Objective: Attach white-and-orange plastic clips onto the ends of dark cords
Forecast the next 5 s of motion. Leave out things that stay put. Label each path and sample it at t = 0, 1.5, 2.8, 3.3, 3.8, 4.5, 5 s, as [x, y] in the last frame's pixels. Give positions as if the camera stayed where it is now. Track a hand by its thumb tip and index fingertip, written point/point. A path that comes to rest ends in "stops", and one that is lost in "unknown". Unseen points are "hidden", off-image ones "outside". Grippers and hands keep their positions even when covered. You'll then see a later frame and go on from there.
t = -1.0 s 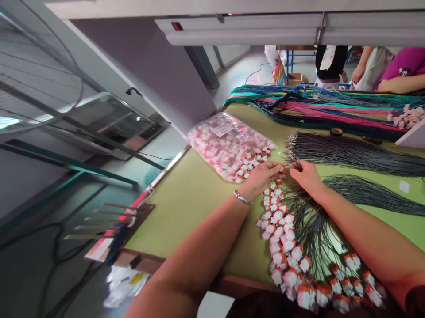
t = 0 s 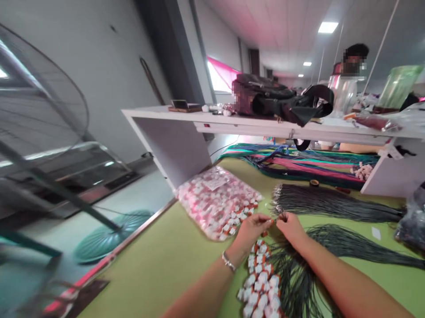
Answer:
black bag with strap: [272, 99] [272, 99] hidden hidden [265, 105] stops
bunch of dark cords: [329, 238] [330, 239] [332, 239] [337, 239] [338, 238] [329, 236] [323, 237]
right hand: [278, 222]/[280, 223] [279, 221]/[282, 221] [272, 222]/[275, 226] [275, 228]/[275, 229] [278, 222]/[281, 226] [275, 219]/[276, 223] [272, 219]/[273, 218]

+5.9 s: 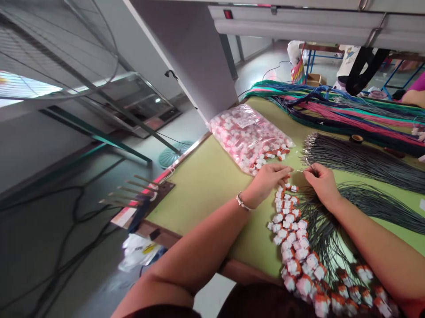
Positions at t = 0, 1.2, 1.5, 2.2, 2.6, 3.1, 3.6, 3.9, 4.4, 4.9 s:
white-and-orange plastic clip: [290, 172] [292, 178] [295, 179] [296, 176] [291, 189] hidden hidden hidden hidden hidden
white-and-orange plastic clip: hidden hidden hidden hidden hidden [280, 154] [291, 172] [292, 172] stops
left hand: [288, 169]/[293, 172] [295, 174]/[292, 176] [297, 175]/[293, 177] [300, 175]/[295, 177] [294, 182]/[294, 186] [277, 165]/[282, 165] [291, 171]/[292, 170] [292, 171]/[292, 170] [293, 176]/[291, 172] [296, 179]/[295, 176]
right hand: [305, 173]/[306, 177] [301, 179]/[303, 183] [300, 182]/[301, 185] [298, 180]/[298, 182] [305, 167]/[307, 168] [303, 172]/[304, 175] [303, 175]/[304, 176] stops

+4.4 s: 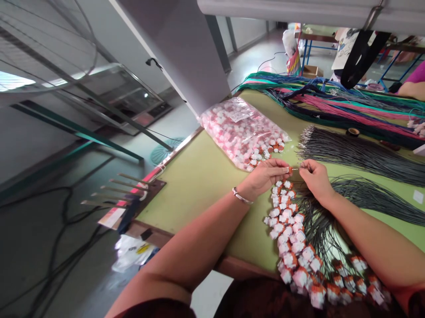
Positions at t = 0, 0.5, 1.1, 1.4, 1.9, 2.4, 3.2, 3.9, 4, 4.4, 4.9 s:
white-and-orange plastic clip: hidden hidden hidden hidden hidden hidden hidden hidden hidden [273, 148] [288, 166]
left hand: [289, 171]/[287, 167] [292, 174]/[291, 170] [293, 174]/[291, 171] [296, 175]/[293, 172] [294, 173]/[291, 171] [296, 177]/[294, 174] [296, 176]/[294, 174] [278, 167]/[284, 168] [269, 158]/[278, 156] [270, 157]/[277, 155] [287, 168]/[289, 163]
right hand: [300, 170]/[302, 173] [300, 171]/[301, 174] [300, 173]/[301, 175] [298, 173]/[300, 175] [299, 173]/[300, 176] [299, 174]/[299, 177] [297, 173]/[300, 177] [300, 164]/[300, 164] [299, 166]/[300, 164] [301, 168]/[302, 170] [299, 170]/[300, 174]

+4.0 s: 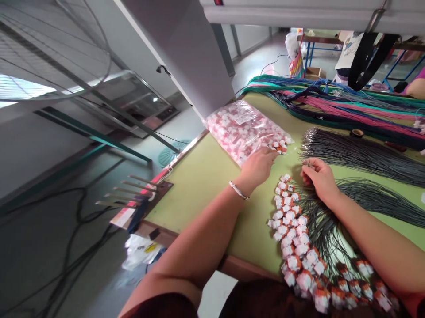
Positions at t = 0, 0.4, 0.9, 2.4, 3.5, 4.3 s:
white-and-orange plastic clip: hidden [276, 150] [291, 168] [296, 173] [296, 173] [295, 178]
left hand: [273, 159]/[281, 157] [273, 158]/[281, 157] [290, 169]/[292, 164] [296, 175]/[300, 172] [296, 175]/[300, 173] [288, 156]/[286, 152]
right hand: [302, 168]/[303, 166] [304, 169]/[305, 171] [302, 172]/[303, 176] [302, 173]/[304, 175] [301, 175]/[303, 177] [306, 163]/[305, 163]

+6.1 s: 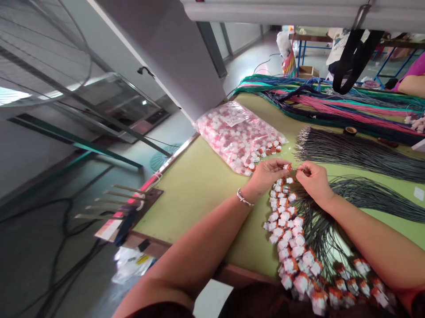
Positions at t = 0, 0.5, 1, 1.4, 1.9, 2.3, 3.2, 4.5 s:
white-and-orange plastic clip: [288, 166] [288, 167] [291, 171] [290, 170] [292, 174] [283, 176] hidden hidden
white-and-orange plastic clip: hidden hidden hidden hidden hidden [260, 162] [285, 169] [292, 177]
left hand: [291, 172]/[291, 165] [289, 170]/[290, 165] [294, 176]/[295, 171] [294, 172]/[293, 169] [295, 178]/[297, 175] [268, 166]/[267, 167] [286, 169]/[288, 166] [295, 177]/[292, 177]
right hand: [299, 172]/[299, 177] [299, 173]/[298, 176] [295, 177]/[297, 180] [297, 175]/[298, 177] [297, 173]/[300, 174] [299, 167]/[294, 163] [296, 173]/[294, 175] [295, 179]/[298, 184]

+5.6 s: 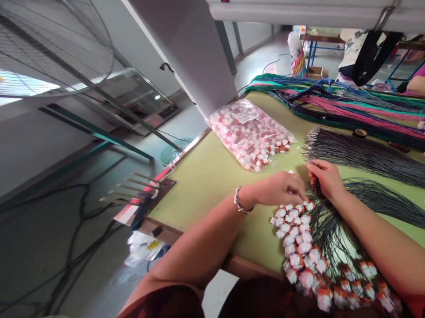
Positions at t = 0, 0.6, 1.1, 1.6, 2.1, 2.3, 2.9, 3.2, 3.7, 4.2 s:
white-and-orange plastic clip: hidden [268, 152] [298, 170] [296, 169] [296, 168] [296, 170] [300, 173] [302, 174] [301, 173] [312, 211]
left hand: [303, 196]/[305, 201] [270, 162]/[269, 163] [300, 173]/[302, 173] [299, 171]/[298, 173] [295, 168]/[298, 166] [298, 168]/[298, 169] [302, 172]/[299, 173] [305, 172]/[301, 175] [305, 171]/[301, 174] [313, 206]/[314, 210]
right hand: [307, 165]/[308, 167] [308, 173]/[309, 174] [306, 173]/[306, 174] [305, 173]/[307, 177] [307, 173]/[309, 177] [307, 173]/[309, 177] [306, 175]/[307, 178] [305, 175]/[308, 179] [305, 176]/[306, 177] [310, 165]/[311, 167]

